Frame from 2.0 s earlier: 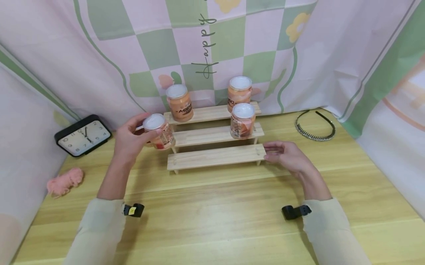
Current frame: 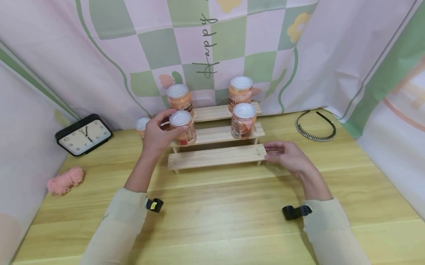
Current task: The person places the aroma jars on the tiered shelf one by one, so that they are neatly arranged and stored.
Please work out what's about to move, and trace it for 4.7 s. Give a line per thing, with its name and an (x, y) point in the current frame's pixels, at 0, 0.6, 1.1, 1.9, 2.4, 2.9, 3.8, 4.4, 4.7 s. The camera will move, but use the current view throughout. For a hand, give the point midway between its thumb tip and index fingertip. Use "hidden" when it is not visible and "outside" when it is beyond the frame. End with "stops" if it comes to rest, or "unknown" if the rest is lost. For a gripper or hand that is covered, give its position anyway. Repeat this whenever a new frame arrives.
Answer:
orange aroma jar with white lid: (143, 127) (143, 127) (143, 127) (143, 127) (143, 127) (145, 132) (142, 132) (139, 134) (140, 138)
left hand: (191, 118) (186, 119) (170, 120) (150, 121) (152, 122) (153, 123) (150, 122) (145, 124) (148, 127)

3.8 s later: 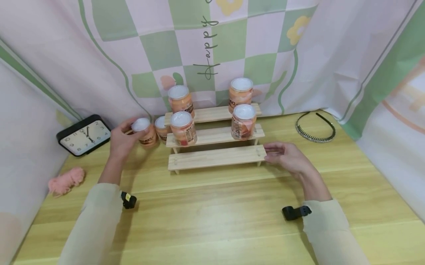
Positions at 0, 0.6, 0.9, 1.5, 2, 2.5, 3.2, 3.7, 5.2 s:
orange aroma jar with white lid: (144, 132) (141, 134) (143, 137) (155, 146) (175, 153) (192, 154) (221, 153) (234, 150) (246, 149)
left hand: (151, 123) (146, 125) (149, 128) (162, 137) (181, 146) (200, 148) (230, 145) (244, 142) (254, 140)

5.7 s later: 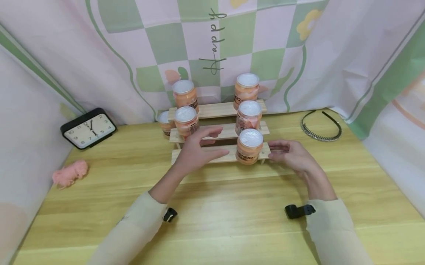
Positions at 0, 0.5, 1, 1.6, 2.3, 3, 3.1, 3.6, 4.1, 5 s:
orange aroma jar with white lid: (165, 122) (165, 122) (165, 122) (165, 122) (165, 122) (165, 122) (165, 122) (161, 124) (155, 129) (156, 141)
left hand: (234, 139) (208, 141) (184, 133) (168, 118) (172, 118) (178, 116) (178, 116) (172, 116) (162, 120) (162, 131)

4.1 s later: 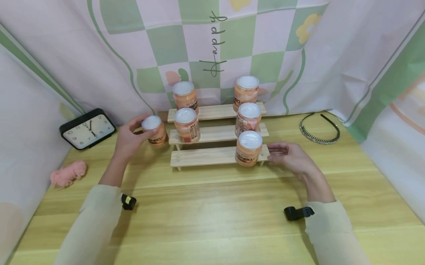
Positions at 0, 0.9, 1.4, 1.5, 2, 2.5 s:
orange aroma jar with white lid: (155, 130) (156, 142) (167, 148) (169, 148) (181, 152) (186, 153)
left hand: (162, 121) (161, 132) (173, 139) (175, 140) (188, 144) (194, 145)

